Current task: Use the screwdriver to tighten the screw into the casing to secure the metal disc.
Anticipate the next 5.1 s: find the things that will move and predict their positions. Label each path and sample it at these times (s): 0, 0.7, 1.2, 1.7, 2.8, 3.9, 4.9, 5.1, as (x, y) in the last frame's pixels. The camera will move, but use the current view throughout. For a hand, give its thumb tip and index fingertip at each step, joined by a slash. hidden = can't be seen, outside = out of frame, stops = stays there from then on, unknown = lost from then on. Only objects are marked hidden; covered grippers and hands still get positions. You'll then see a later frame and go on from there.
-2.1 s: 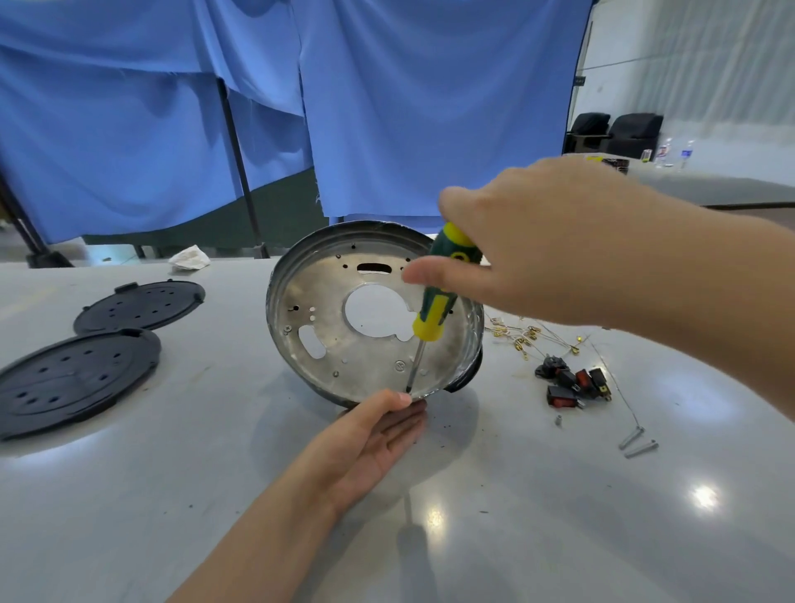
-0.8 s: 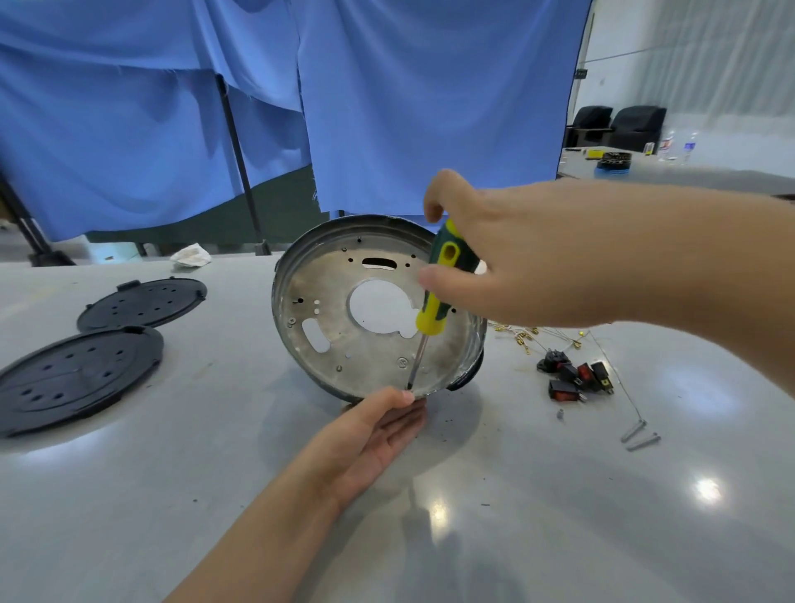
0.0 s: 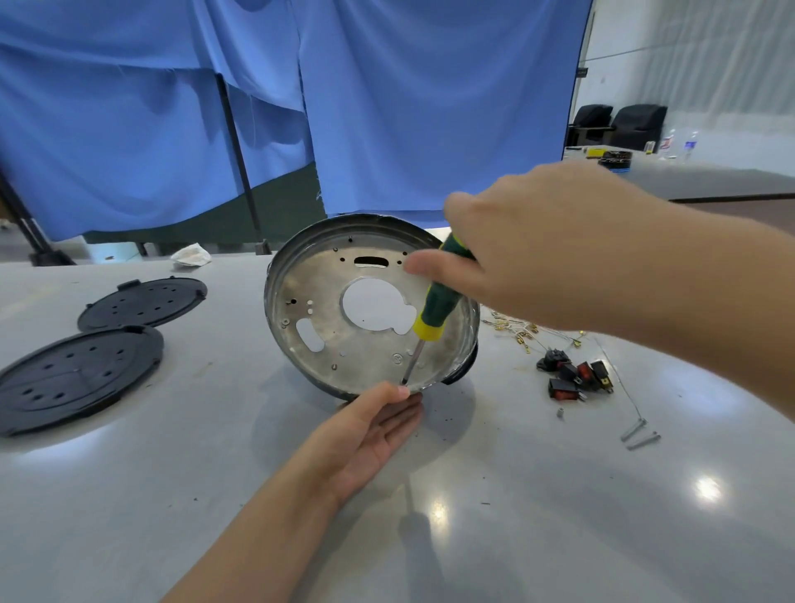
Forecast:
round black casing with metal disc: (371, 308) (376, 306) (405, 316) (407, 324) stops
green and yellow screwdriver: (434, 312) (435, 291) (437, 294) (424, 297) (440, 302) (449, 308) (432, 310) (434, 306)
left hand: (408, 397)/(423, 391) (415, 398)/(422, 390) (425, 412)/(438, 410) (425, 412)/(441, 411) (421, 407)/(435, 407) (420, 403)/(434, 405) (423, 407)/(432, 405) (414, 391)/(430, 399)
right hand: (406, 249)/(488, 241) (415, 232)/(423, 202) (401, 203)/(426, 196) (418, 215)/(381, 216) (427, 245)/(420, 239) (433, 283)/(463, 257) (400, 250)/(405, 236) (426, 272)/(406, 261)

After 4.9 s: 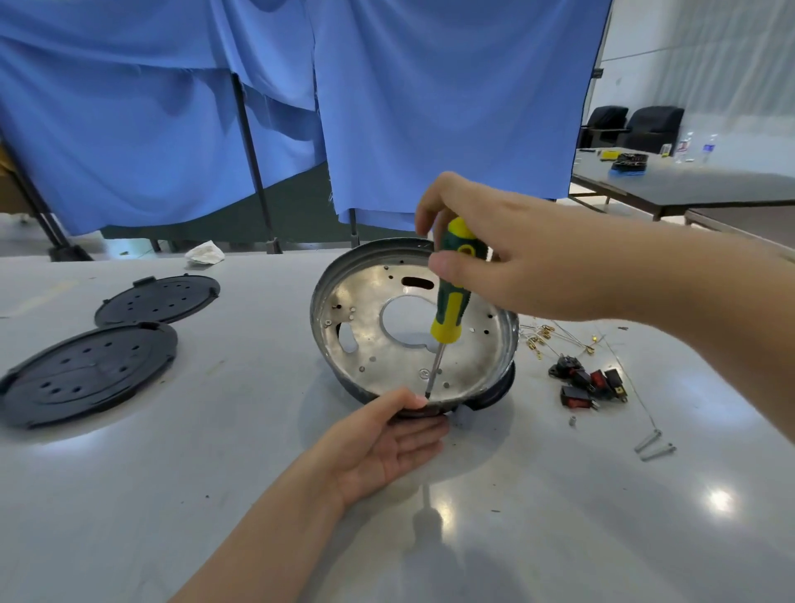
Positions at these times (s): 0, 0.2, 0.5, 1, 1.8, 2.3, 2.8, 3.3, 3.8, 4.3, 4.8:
round black casing with metal disc: (414, 327) (415, 331) (427, 332) (429, 331) (421, 329) (428, 321) (436, 318) (431, 327) (423, 299) (405, 295) (437, 297)
green and yellow screwdriver: (448, 317) (450, 312) (453, 303) (465, 308) (468, 299) (591, 289) (597, 338) (563, 374) (508, 401) (498, 414) (517, 413)
left hand: (435, 412)/(442, 409) (426, 395)/(440, 403) (432, 400)/(440, 405) (424, 401)/(437, 404) (425, 407)/(437, 408) (393, 378)/(413, 388) (354, 345)/(396, 375) (308, 313)/(385, 361) (451, 367)/(450, 378) (420, 388)/(434, 381) (438, 399)/(445, 385)
right hand: (417, 256)/(423, 242) (443, 278)/(422, 266) (440, 268)/(438, 256) (431, 241)/(511, 240) (447, 231)/(527, 242) (597, 198)/(585, 238) (533, 251)/(540, 305) (515, 303)/(518, 327) (490, 317)/(487, 337) (472, 331)/(470, 348) (502, 353)/(507, 352)

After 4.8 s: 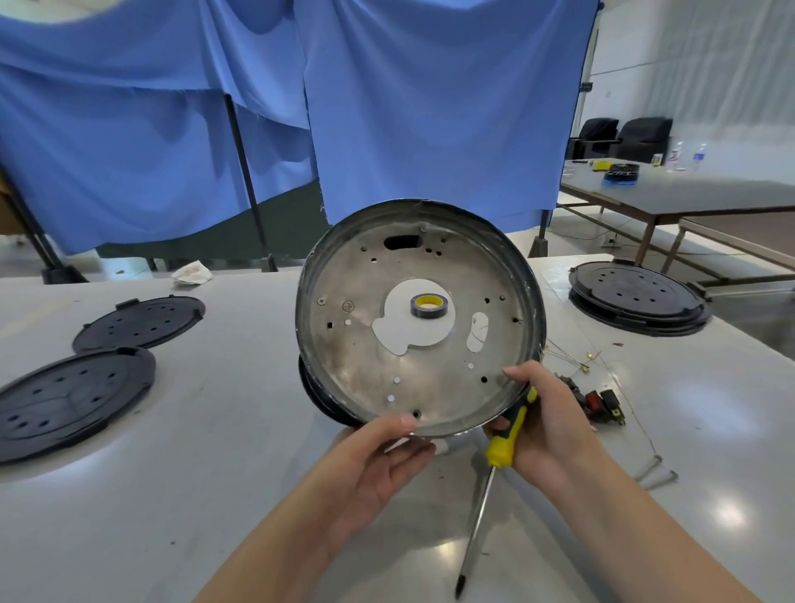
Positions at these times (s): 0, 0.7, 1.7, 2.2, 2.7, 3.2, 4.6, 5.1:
round black casing with metal disc: (420, 318) (420, 324) (411, 325) (408, 328) (419, 317) (397, 296) (484, 304) (414, 287)
green and yellow screwdriver: (504, 444) (509, 445) (642, 390) (681, 434) stops
small metal nut: (567, 448) (567, 448) (567, 448) (569, 450) (524, 431) hidden hidden (433, 422)
left hand: (420, 430)/(429, 412) (414, 434)/(434, 418) (389, 412)/(406, 407) (396, 420)/(414, 412) (398, 420)/(422, 408) (386, 418)/(417, 397) (400, 403)/(424, 411) (387, 423)/(422, 421)
right hand: (490, 376)/(495, 376) (498, 354)/(489, 367) (626, 390)/(629, 363) (567, 439)/(569, 431) (523, 424)/(524, 424) (442, 416)/(432, 406) (488, 426)/(468, 410) (432, 416)/(426, 416)

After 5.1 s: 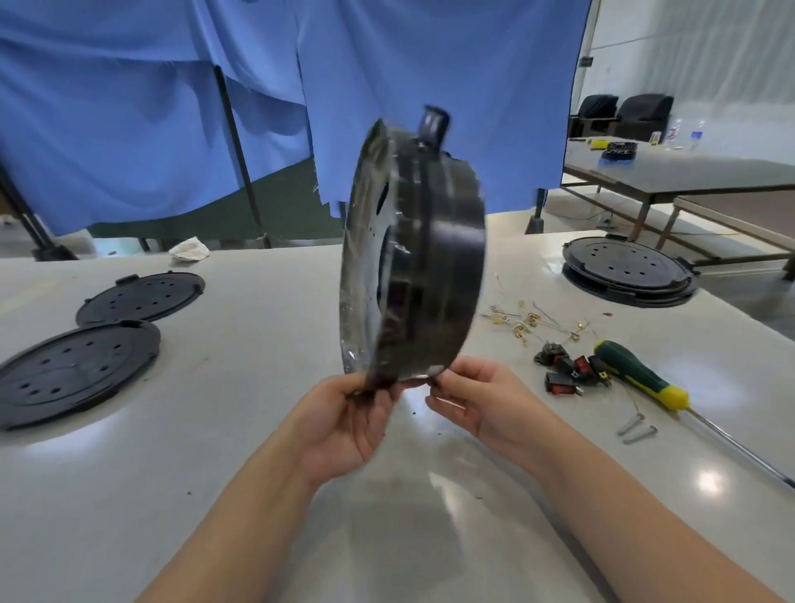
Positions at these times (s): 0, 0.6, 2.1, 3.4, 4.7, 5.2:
round black casing with metal disc: (412, 255) hidden (412, 273) (415, 300) (396, 289) (414, 297)
long silver screw: (630, 424) (630, 424) (630, 424) (630, 424) (426, 369) (425, 381)
right hand: (430, 377)/(424, 376) (433, 364)/(428, 361) (441, 376)/(419, 381) (635, 410)/(615, 404) (439, 374)/(437, 367) (427, 381)/(428, 386)

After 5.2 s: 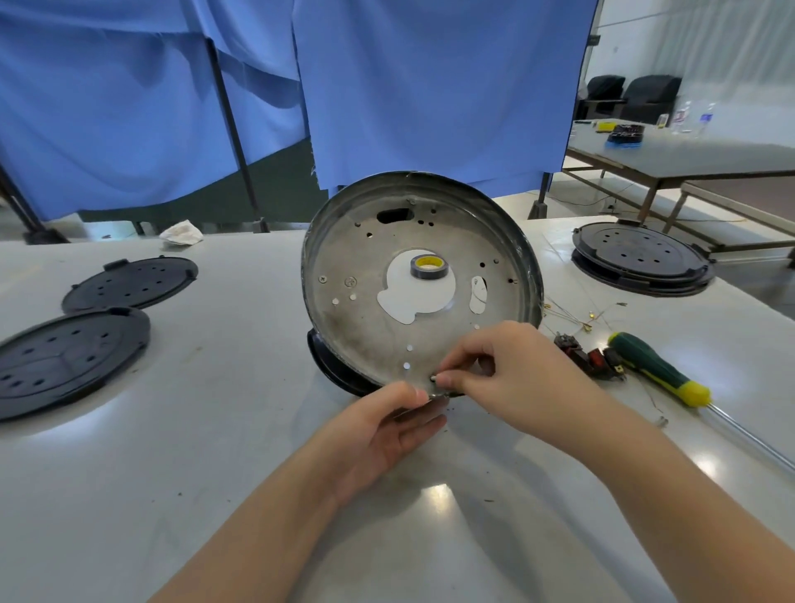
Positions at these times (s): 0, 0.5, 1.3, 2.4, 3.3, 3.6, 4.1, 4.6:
round black casing with metal disc: (421, 286) (432, 285) (432, 284) (428, 288) (419, 295) (414, 293) (413, 293) (414, 300)
green and yellow screwdriver: (681, 387) (681, 387) (681, 387) (681, 387) (687, 391) (647, 331) (634, 191) (477, 225)
right hand: (436, 377)/(437, 382) (425, 381)/(432, 381) (424, 368)/(445, 382) (441, 350)/(460, 346) (646, 360)/(651, 351) (641, 344)/(634, 318) (639, 130)/(671, 82) (499, 184)/(514, 106)

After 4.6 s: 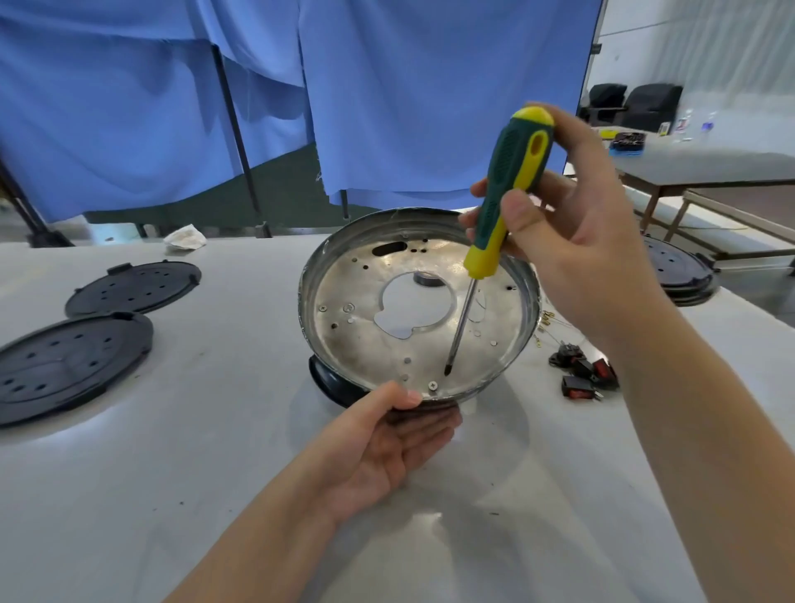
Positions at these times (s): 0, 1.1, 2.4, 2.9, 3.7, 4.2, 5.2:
round black casing with metal disc: (419, 310) (425, 318) (403, 312) (403, 306) (399, 301) (408, 302) (400, 301)
green and yellow screwdriver: (488, 241) (468, 289) (443, 271) (439, 276) (451, 279) (447, 290) (445, 282)
long silver screw: (432, 387) (435, 401) (418, 389) (421, 389) (412, 384) stops
left hand: (421, 406)/(451, 404) (427, 412)/(447, 411) (423, 407)/(430, 397) (422, 401)/(431, 393) (415, 397)/(422, 388) (413, 399)/(421, 391) (409, 395)/(420, 388)
right hand: (506, 196)/(521, 119) (461, 205)/(473, 166) (422, 211)/(439, 201) (389, 227)/(487, 184) (405, 216)/(456, 196) (427, 228)/(432, 210) (417, 235)/(404, 173)

